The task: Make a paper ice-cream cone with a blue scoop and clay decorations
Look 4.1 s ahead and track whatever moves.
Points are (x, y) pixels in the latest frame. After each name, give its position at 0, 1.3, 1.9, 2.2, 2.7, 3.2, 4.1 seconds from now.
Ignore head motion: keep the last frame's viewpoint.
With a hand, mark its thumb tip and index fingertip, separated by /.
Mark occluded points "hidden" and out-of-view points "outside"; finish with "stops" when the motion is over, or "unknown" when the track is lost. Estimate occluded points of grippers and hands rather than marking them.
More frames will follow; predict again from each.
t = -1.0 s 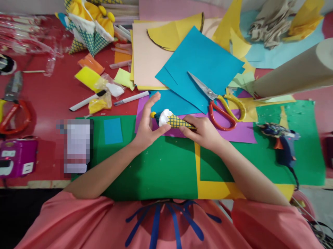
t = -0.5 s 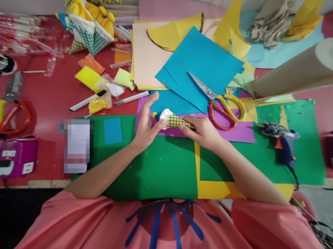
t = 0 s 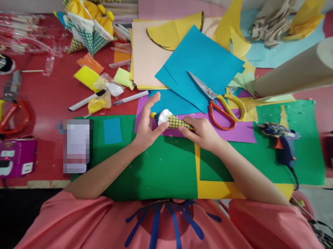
paper ice-cream cone with blue scoop: (170, 120) (169, 120) (169, 113) (175, 119) (176, 122) stops
left hand: (169, 128)/(159, 97) (168, 128)/(159, 98) (156, 114)/(155, 96) (167, 126)/(161, 103) (169, 127)/(165, 107) (170, 128)/(167, 111) (170, 127)/(167, 109)
right hand: (178, 128)/(181, 130) (178, 128)/(181, 130) (180, 123)/(180, 120) (178, 124)/(178, 123) (177, 126)/(179, 127) (177, 127)/(177, 126) (172, 135)/(179, 128)

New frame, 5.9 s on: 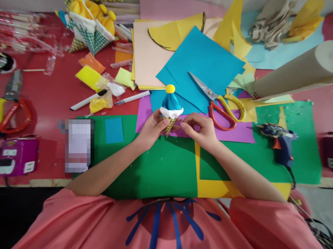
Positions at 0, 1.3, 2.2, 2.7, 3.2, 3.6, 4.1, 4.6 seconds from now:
paper ice-cream cone with blue scoop: (171, 113) (178, 120) (175, 122) (175, 123) (176, 123) (177, 123) (178, 124) (180, 124)
left hand: (172, 120)/(172, 114) (178, 128)/(181, 125) (182, 133)/(176, 134) (183, 134)/(177, 136) (182, 135)/(177, 134) (185, 137)/(179, 124) (184, 138)/(180, 125) (186, 137)/(181, 127)
right hand: (179, 124)/(183, 126) (182, 124)/(186, 109) (182, 125)/(184, 115) (182, 125)/(185, 116) (180, 127)/(184, 114) (181, 125)/(183, 110) (181, 126)/(182, 112) (182, 124)/(182, 112)

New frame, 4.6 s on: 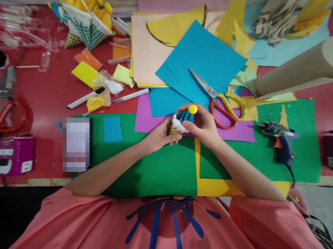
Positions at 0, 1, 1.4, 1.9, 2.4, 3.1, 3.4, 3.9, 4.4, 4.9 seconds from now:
left hand: (186, 136)/(180, 126) (185, 133)/(182, 127) (184, 132)/(182, 126) (183, 129)/(179, 125) (185, 132)/(180, 127) (182, 128)/(180, 126) (183, 129)/(180, 124) (184, 132)/(181, 122) (183, 132)/(175, 124) (181, 127)/(180, 123)
right hand: (181, 123)/(182, 111) (187, 120)/(185, 105) (184, 119)/(183, 107) (185, 118)/(186, 105) (184, 119)/(187, 102) (188, 119)/(188, 100) (186, 118)/(188, 100) (186, 119)/(189, 99) (186, 116)/(180, 108) (190, 113)/(180, 106)

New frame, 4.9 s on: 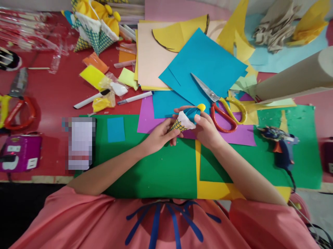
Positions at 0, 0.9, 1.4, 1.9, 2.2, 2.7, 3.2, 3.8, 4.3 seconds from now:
left hand: (183, 129)/(181, 125) (182, 129)/(177, 125) (184, 128)/(176, 124) (182, 128)/(175, 123) (183, 130)/(174, 122) stops
right hand: (192, 116)/(182, 109) (196, 111)/(188, 104) (189, 121)/(187, 120) (190, 119)/(188, 121) (189, 119)/(189, 121) (192, 117)/(192, 121) (193, 116)/(194, 120) (190, 121)/(195, 106) (188, 121)/(194, 106)

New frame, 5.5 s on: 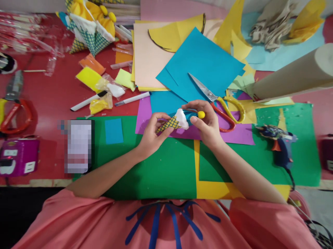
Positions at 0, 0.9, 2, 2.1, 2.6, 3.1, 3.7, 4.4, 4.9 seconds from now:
paper ice-cream cone with blue scoop: (181, 120) (179, 112) (179, 115) (178, 115) (179, 114) (162, 96) (64, 76) (68, 75) (68, 75)
left hand: (174, 128)/(169, 119) (167, 119)/(166, 114) (181, 130)/(183, 123) (180, 130)/(184, 124) (179, 129)/(183, 129) (163, 113)/(165, 108) (81, 89)/(73, 90) (149, 120)/(151, 106) (167, 132)/(172, 119)
right hand: (188, 118)/(190, 107) (187, 118)/(190, 103) (179, 123)/(178, 118) (179, 122)/(177, 119) (183, 120)/(177, 123) (181, 122)/(176, 117) (179, 121)/(173, 120) (193, 111)/(191, 114) (210, 118)/(216, 102)

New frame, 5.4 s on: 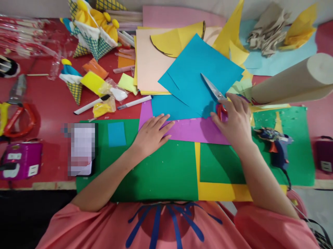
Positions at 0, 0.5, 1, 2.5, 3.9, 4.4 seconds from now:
yellow paper semicircle: (175, 41) (173, 41) (142, 54) (171, 124) (165, 122) (167, 126)
left hand: (169, 134)/(173, 122) (168, 134)/(173, 122) (169, 135)/(173, 123) (165, 130)/(167, 118) (158, 130)/(161, 115) (160, 133)/(166, 119)
right hand: (211, 113)/(214, 102) (170, 60)/(175, 42) (154, 61)/(155, 64) (207, 119)/(202, 115) unknown

